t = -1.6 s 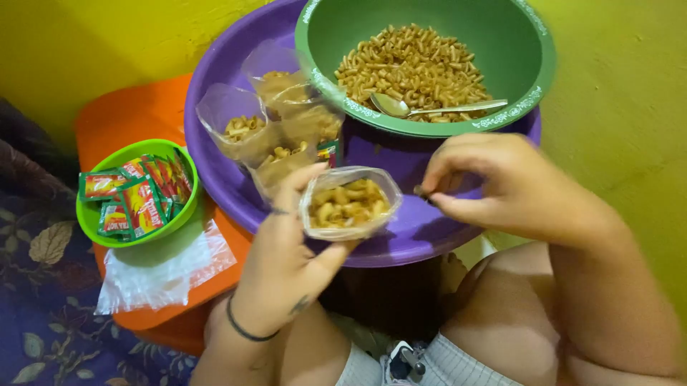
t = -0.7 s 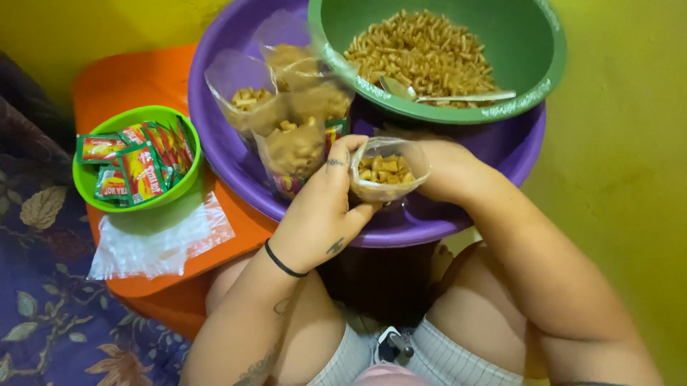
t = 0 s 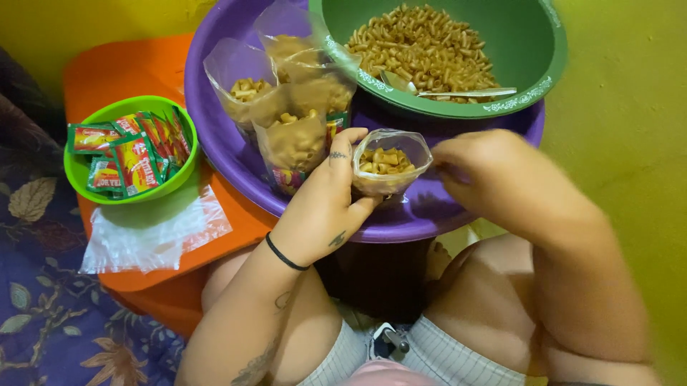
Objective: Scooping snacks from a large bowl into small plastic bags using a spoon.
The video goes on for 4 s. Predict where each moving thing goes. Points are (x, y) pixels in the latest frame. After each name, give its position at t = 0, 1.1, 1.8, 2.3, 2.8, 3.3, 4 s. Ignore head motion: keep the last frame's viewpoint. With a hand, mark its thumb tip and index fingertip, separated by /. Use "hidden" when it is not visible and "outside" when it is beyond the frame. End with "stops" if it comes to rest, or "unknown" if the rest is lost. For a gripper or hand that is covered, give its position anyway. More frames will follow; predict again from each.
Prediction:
metal spoon: (438, 93) (436, 81) (453, 59) (504, 62) (443, 139) (466, 114) (467, 114)
clear plastic bag of macaroni snacks: (389, 167) (408, 156) (407, 151) (402, 147) (404, 155) stops
left hand: (376, 196)/(370, 136) (402, 180)/(391, 118) (396, 181)/(391, 117) (408, 176)/(383, 109) (401, 191)/(387, 109) (407, 187)/(385, 115) (405, 186)/(388, 112)
right hand: (453, 180)/(433, 176) (487, 94)/(471, 79) (505, 23)/(504, 34) (596, 15)/(574, 37) (446, 163)/(444, 157) (513, 64)/(487, 85) (502, 127)/(473, 129)

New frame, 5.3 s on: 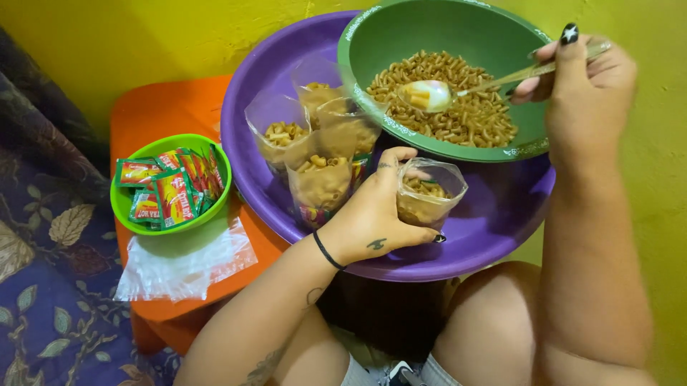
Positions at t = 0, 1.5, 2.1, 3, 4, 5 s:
metal spoon: (488, 85) (467, 84) (478, 80) (339, 96) (467, 101) (342, 103)
clear plastic bag of macaroni snacks: (427, 196) (430, 195) (430, 197) (416, 207) (432, 195) (436, 195)
left hand: (438, 237)/(414, 156) (440, 240)/(417, 156) (442, 239)/(417, 157) (446, 228)/(436, 208) (448, 243)/(418, 158) (446, 218)/(449, 171)
right hand: (569, 34)/(540, 54) (497, 70)/(490, 63) (537, 44)/(527, 51) (385, 84)/(386, 81) (498, 91)/(491, 85) (385, 119)/(381, 108)

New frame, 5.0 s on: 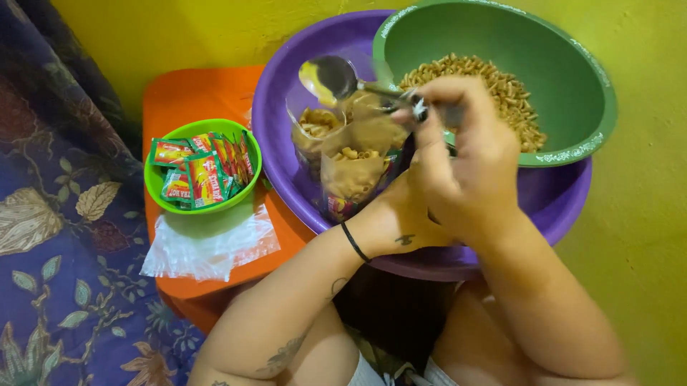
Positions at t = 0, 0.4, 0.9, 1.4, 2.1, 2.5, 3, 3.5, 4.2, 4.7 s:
metal spoon: (381, 91) (479, 58) (502, 111) (502, 93) (524, 101) (500, 119) (506, 75) (385, 88) (507, 104) (493, 104)
left hand: (467, 216)/(473, 170) (466, 241)/(445, 156) (468, 242)/(444, 157) (469, 243)/(444, 156) (458, 234)/(443, 153) (456, 231)/(450, 161) (467, 245)/(448, 160) (466, 226)/(467, 199) (467, 244)/(449, 159) (469, 244)/(449, 160)
right hand: (423, 110)/(420, 98) (532, 74)/(521, 58) (547, 96)/(544, 96) (569, 68)/(567, 71) (566, 85)/(550, 83) (547, 94)/(540, 98) (581, 46)/(581, 54) (431, 95)/(429, 84) (546, 98)/(537, 85) (544, 82)/(545, 82)

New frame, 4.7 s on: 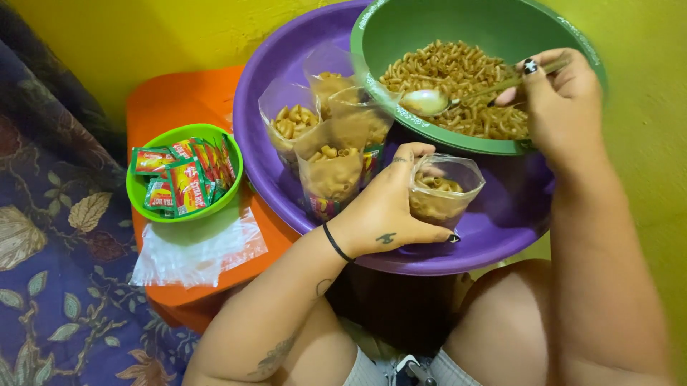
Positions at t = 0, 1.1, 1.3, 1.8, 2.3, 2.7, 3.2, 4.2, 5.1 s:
metal spoon: (478, 93) (344, 92) (428, 48) (491, 106) (506, 93) (466, 70) (469, 70) (477, 129) (477, 129)
clear plastic bag of macaroni snacks: (442, 192) (441, 194) (441, 194) (441, 192) (444, 194) (445, 193) (458, 201) (455, 199) (433, 168)
left hand: (454, 240)/(432, 154) (458, 203)/(479, 170) (450, 238)/(437, 153) (449, 240)/(432, 155) (452, 240)/(437, 154) (453, 238)/(441, 153) (451, 246)/(451, 162) (444, 235)/(434, 164) (426, 201)/(406, 129)
right hand: (528, 67)/(529, 67) (387, 115)/(379, 107) (483, 67)/(475, 58) (536, 82)/(530, 79) (572, 65)/(571, 61) (547, 33)/(548, 32) (543, 53)/(547, 48) (525, 194)/(506, 181) (474, 231)/(473, 228)

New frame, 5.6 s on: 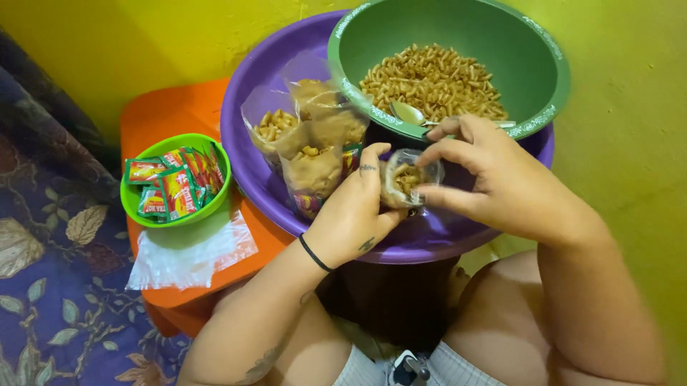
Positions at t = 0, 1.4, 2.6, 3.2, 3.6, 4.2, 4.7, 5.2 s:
metal spoon: (440, 123) (440, 123) (440, 123) (442, 103) (458, 80) (471, 82) (484, 68) (474, 39)
clear plastic bag of macaroni snacks: (407, 180) (381, 163) (396, 145) stops
left hand: (406, 211)/(388, 148) (343, 155)/(350, 141) (397, 162)/(373, 127) (403, 128)/(410, 123) (370, 147)/(354, 136) (380, 158)/(360, 135) (354, 152)/(358, 136) (343, 143)/(358, 131)
right hand: (422, 199)/(419, 171) (417, 135)/(404, 129) (459, 108)/(474, 78) (464, 122)/(454, 124) (481, 89)/(483, 85) (493, 65)/(488, 72) (536, 34)/(523, 49) (534, 25)/(531, 35)

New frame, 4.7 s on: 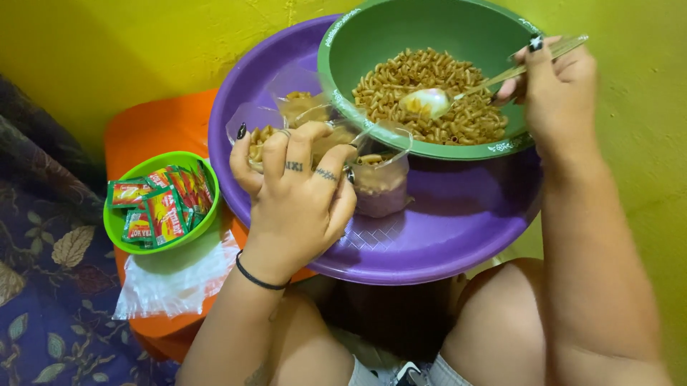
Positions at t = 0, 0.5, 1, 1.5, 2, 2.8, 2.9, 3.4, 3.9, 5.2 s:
metal spoon: (481, 87) (472, 83) (463, 109) (487, 88) (466, 90) (441, 134) (466, 121) (504, 68) (470, 124) (502, 86)
left hand: (344, 175)/(348, 157) (332, 165)/(348, 152) (336, 165)/(345, 154) (351, 166)/(351, 151) (369, 175)/(348, 150) (353, 158)/(347, 163) (357, 157)/(344, 167) (398, 195)/(360, 133) (423, 255)/(403, 241) (409, 221)/(401, 170)
right hand: (534, 42)/(521, 57) (534, 41)/(531, 50) (488, 81)/(485, 87) (536, 46)/(527, 61) (523, 48)/(521, 52) (473, 114)/(475, 105) (500, 85)/(501, 97) (572, 27)/(561, 45) (500, 75)/(485, 96) (574, 38)/(543, 60)

